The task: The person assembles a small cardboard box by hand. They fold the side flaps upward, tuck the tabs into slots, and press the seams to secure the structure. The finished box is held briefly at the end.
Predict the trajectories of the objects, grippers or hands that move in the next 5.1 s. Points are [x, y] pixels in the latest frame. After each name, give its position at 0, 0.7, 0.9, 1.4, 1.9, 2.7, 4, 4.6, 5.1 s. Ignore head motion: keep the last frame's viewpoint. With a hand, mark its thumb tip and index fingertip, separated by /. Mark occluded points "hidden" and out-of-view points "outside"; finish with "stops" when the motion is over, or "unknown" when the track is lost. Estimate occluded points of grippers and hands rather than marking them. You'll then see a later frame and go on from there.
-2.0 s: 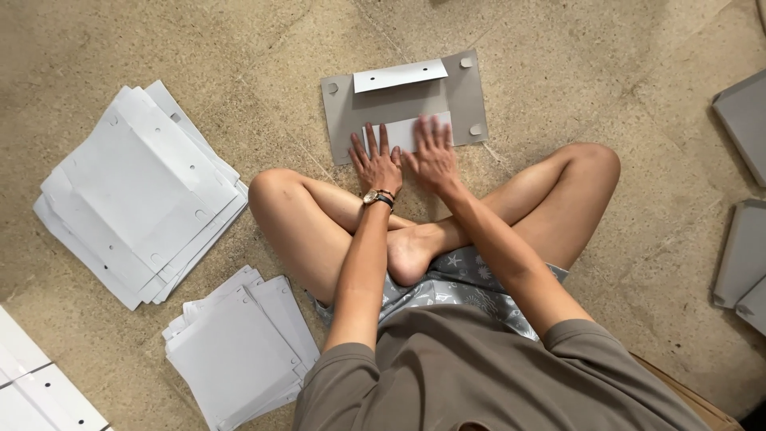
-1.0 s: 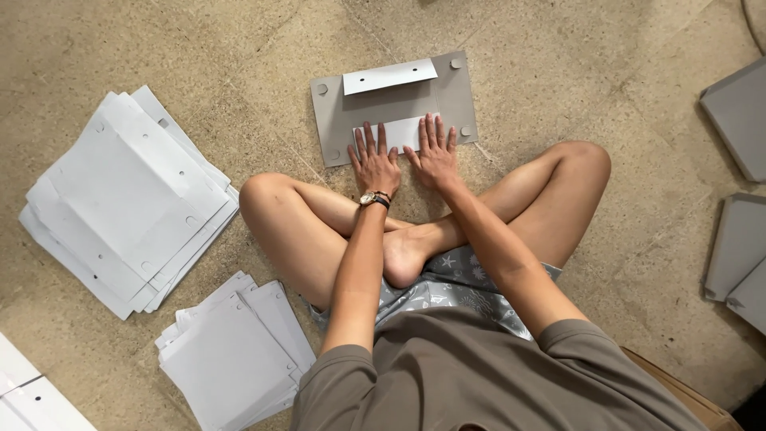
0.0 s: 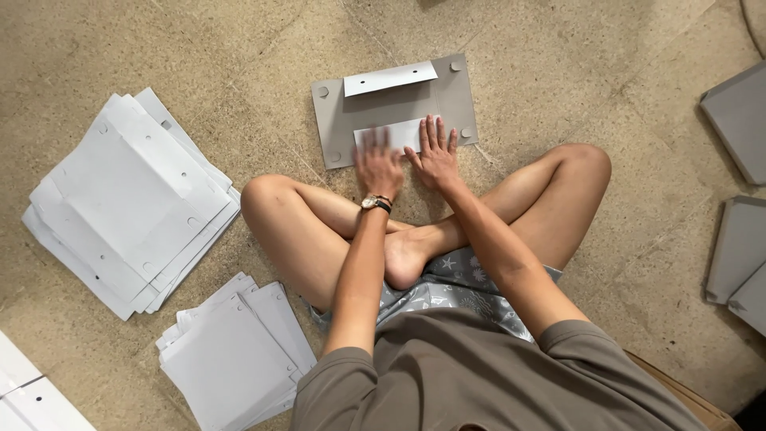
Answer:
left hand: [398, 152]/[387, 127] [389, 149]/[372, 127] [397, 163]/[396, 136] [384, 153]/[352, 132] [373, 145]/[361, 140] [409, 161]/[410, 139] [397, 148]/[388, 150] [391, 150]/[376, 131] [361, 147]/[318, 143]
right hand: [403, 149]/[421, 121] [398, 159]/[414, 131] [395, 159]/[414, 129] [430, 133]/[450, 105] [431, 131]/[441, 131] [414, 146]/[437, 137] [411, 160]/[427, 134] [408, 160]/[427, 129] [463, 126]/[495, 106]

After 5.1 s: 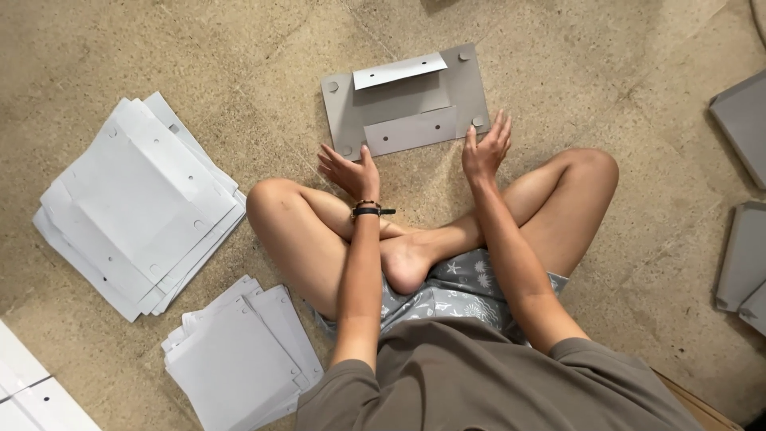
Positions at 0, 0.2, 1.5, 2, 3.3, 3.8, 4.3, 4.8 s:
grey and white cardboard box: [405, 103] [405, 103] [406, 129] [403, 123] [404, 120] stops
left hand: [367, 150]/[324, 145] [380, 143]/[355, 132] [385, 112]/[353, 109] [378, 106]/[357, 97] [341, 137]/[322, 144] [372, 139]/[357, 131] [387, 144]/[372, 131] [385, 144]/[369, 130]
right hand: [469, 129]/[501, 108] [452, 126]/[472, 106] [428, 96]/[448, 87] [420, 89]/[431, 77] [477, 117]/[482, 122] [455, 127]/[461, 115] [446, 133]/[451, 118] [443, 136]/[451, 118]

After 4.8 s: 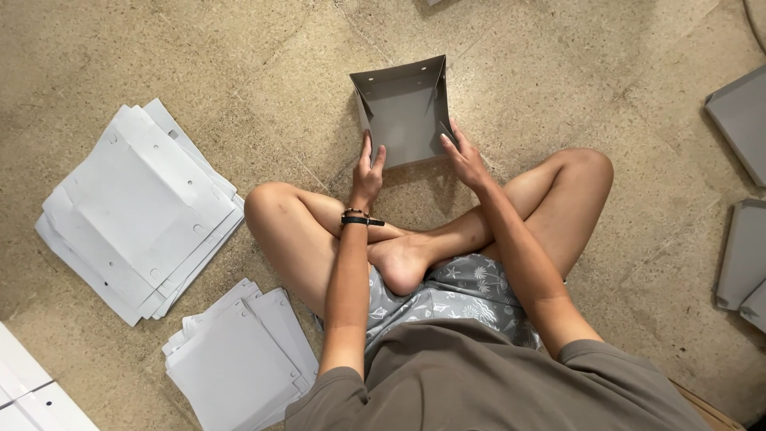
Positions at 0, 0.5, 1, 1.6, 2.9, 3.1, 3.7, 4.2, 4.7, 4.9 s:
grey and white cardboard box: [403, 114] [402, 112] [403, 112] [405, 110] [398, 107] [398, 103] [385, 106] [389, 102] stops
left hand: [383, 144]/[367, 130] [383, 144]/[361, 129] [380, 143]/[353, 129] [385, 146]/[367, 133] [363, 149]/[345, 140] [368, 150]/[346, 133] [443, 143]/[428, 132] [441, 138]/[433, 124] stops
right hand: [442, 135]/[449, 117] [441, 136]/[450, 115] [439, 138]/[459, 112] [443, 136]/[457, 114] [449, 126]/[453, 117] [444, 132]/[445, 126] [451, 124]/[447, 131] stops

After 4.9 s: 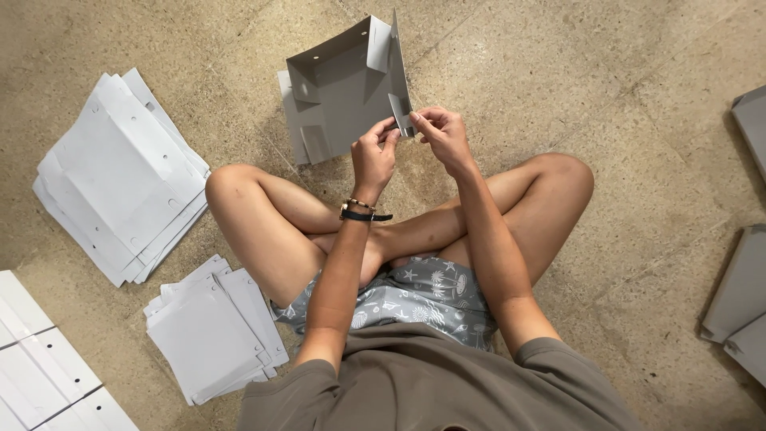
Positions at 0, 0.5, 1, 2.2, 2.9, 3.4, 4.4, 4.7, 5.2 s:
grey and white cardboard box: [346, 92] [347, 95] [346, 101] [317, 91] [317, 90] [325, 85] [332, 86] [330, 86] [322, 93]
left hand: [397, 131]/[397, 117] [400, 130]/[399, 115] [405, 133]/[408, 112] [302, 145]/[295, 135] [312, 143]/[302, 125] [321, 138]/[310, 122] [323, 149]/[312, 131] [314, 141]/[309, 135] [304, 149]/[298, 139]
right hand: [410, 113]/[409, 121] [408, 115]/[407, 123] [407, 121]/[406, 115] [308, 167]/[299, 149] [302, 154]/[296, 142] [308, 150]/[302, 139] [320, 161]/[314, 147] [318, 160]/[312, 146] [312, 180]/[303, 158]

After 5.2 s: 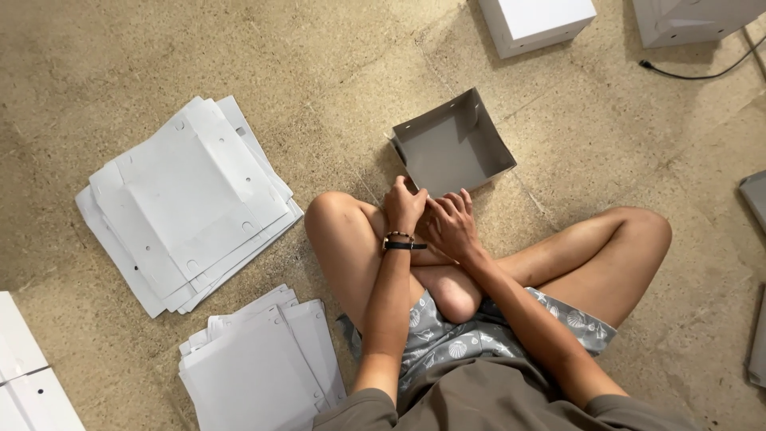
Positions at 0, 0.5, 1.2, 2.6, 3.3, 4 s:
grey and white cardboard box: [454, 145] [472, 142] [483, 135] [470, 148] [462, 159] [464, 155]
left hand: [421, 192]/[409, 183] [449, 203]/[434, 176] [447, 193]/[441, 161] [438, 196]/[447, 194] [456, 203]/[466, 181] [456, 224]/[452, 182]
right hand: [430, 221]/[427, 199] [503, 207]/[506, 180] [473, 202]/[488, 193] [497, 204]/[488, 196] [457, 210]/[463, 177] [453, 196]/[464, 174]

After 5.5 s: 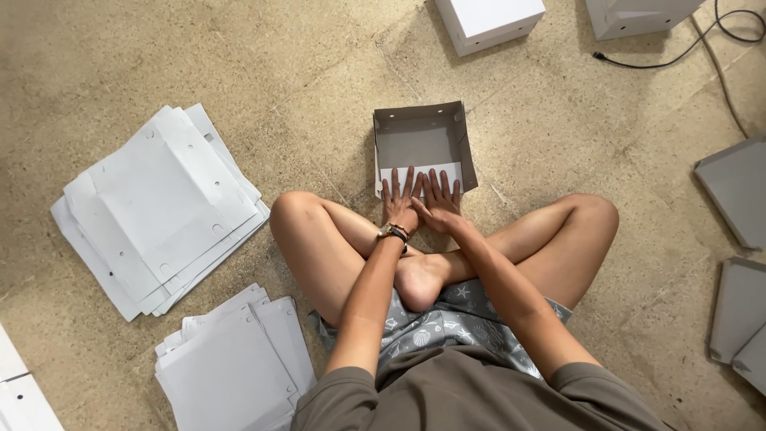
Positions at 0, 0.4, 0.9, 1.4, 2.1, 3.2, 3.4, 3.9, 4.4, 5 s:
left hand: [419, 209]/[422, 175] [419, 209]/[422, 173] [412, 203]/[415, 166] [416, 200]/[421, 175] [444, 192]/[424, 179] [381, 182]/[376, 181] [380, 183]/[376, 181] [378, 182]/[375, 184] [377, 183]/[373, 182] [385, 185]/[381, 185]
right hand: [410, 199]/[423, 176] [410, 190]/[424, 167] [411, 200]/[423, 178] [443, 185]/[446, 168] [466, 178]/[472, 182] [466, 176]/[468, 176] [461, 178]/[464, 178] [460, 181]/[464, 180] [459, 180]/[463, 179] [465, 181]/[469, 182]

